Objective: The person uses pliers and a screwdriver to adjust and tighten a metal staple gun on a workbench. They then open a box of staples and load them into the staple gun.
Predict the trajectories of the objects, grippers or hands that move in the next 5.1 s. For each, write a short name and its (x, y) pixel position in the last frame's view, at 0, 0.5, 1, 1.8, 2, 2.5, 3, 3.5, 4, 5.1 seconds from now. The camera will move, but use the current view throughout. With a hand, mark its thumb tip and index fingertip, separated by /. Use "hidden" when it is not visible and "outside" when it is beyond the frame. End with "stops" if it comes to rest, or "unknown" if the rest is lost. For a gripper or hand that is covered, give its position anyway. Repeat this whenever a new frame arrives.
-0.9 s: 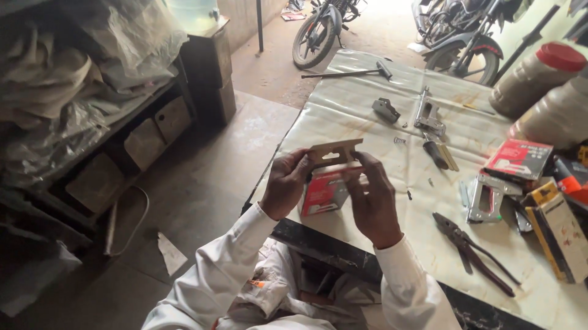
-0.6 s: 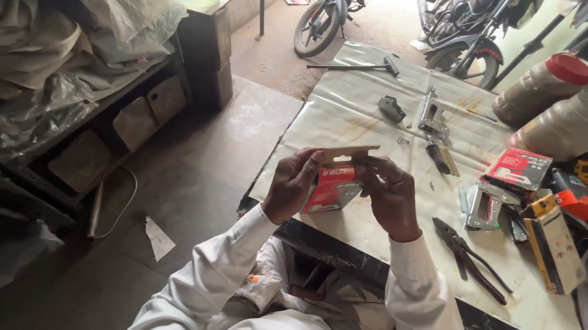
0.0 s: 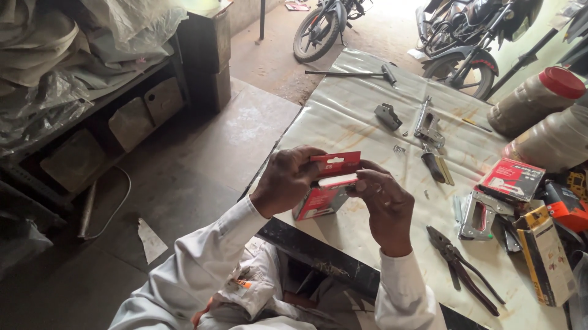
red staple box with hang tab: (329, 187) (328, 186) (321, 189) (324, 202) (326, 205) (332, 228) (327, 217) (333, 218) (331, 211) (334, 200)
left hand: (321, 165)/(324, 155) (315, 173)/(323, 167) (317, 212)/(313, 169) (308, 194)/(313, 192) (308, 198)/(313, 195) (320, 197)/(316, 209) (308, 210)/(319, 201) (316, 211)/(326, 203) (308, 207)/(317, 205) (316, 195)/(329, 189)
right hand: (360, 185)/(358, 173) (348, 180)/(353, 169) (340, 196)/(343, 181) (340, 226)/(342, 207) (339, 232)/(343, 215) (345, 222)/(354, 181) (342, 202)/(349, 194) (349, 213)/(357, 191) (350, 223)/(350, 212) (352, 201)/(352, 195)

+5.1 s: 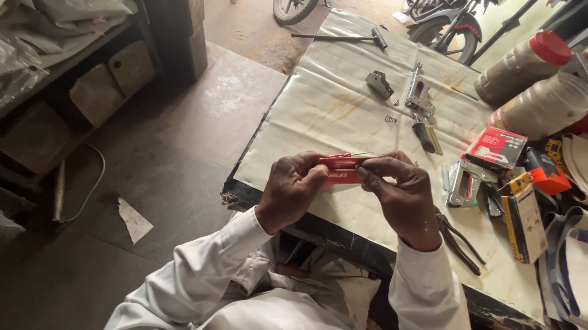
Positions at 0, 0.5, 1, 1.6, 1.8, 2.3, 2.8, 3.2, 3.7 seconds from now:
red staple box with hang tab: (343, 173) (340, 173) (337, 169) (359, 174) (353, 174) (333, 157) (335, 148) (334, 159) (359, 186)
left hand: (325, 169)/(337, 162) (328, 164)/(342, 160) (324, 150)/(338, 145) (345, 183)/(345, 179) (345, 183)/(339, 186) (334, 177)/(336, 166) (327, 147)/(332, 146) (327, 148)/(331, 143) (350, 170)/(363, 163)
right hand: (361, 174)/(360, 167) (361, 172)/(357, 166) (347, 175)/(353, 156) (348, 197)/(363, 166) (344, 195)/(360, 163) (329, 196)/(347, 155) (332, 171)/(348, 143) (351, 162)/(370, 124) (378, 182)/(382, 169)

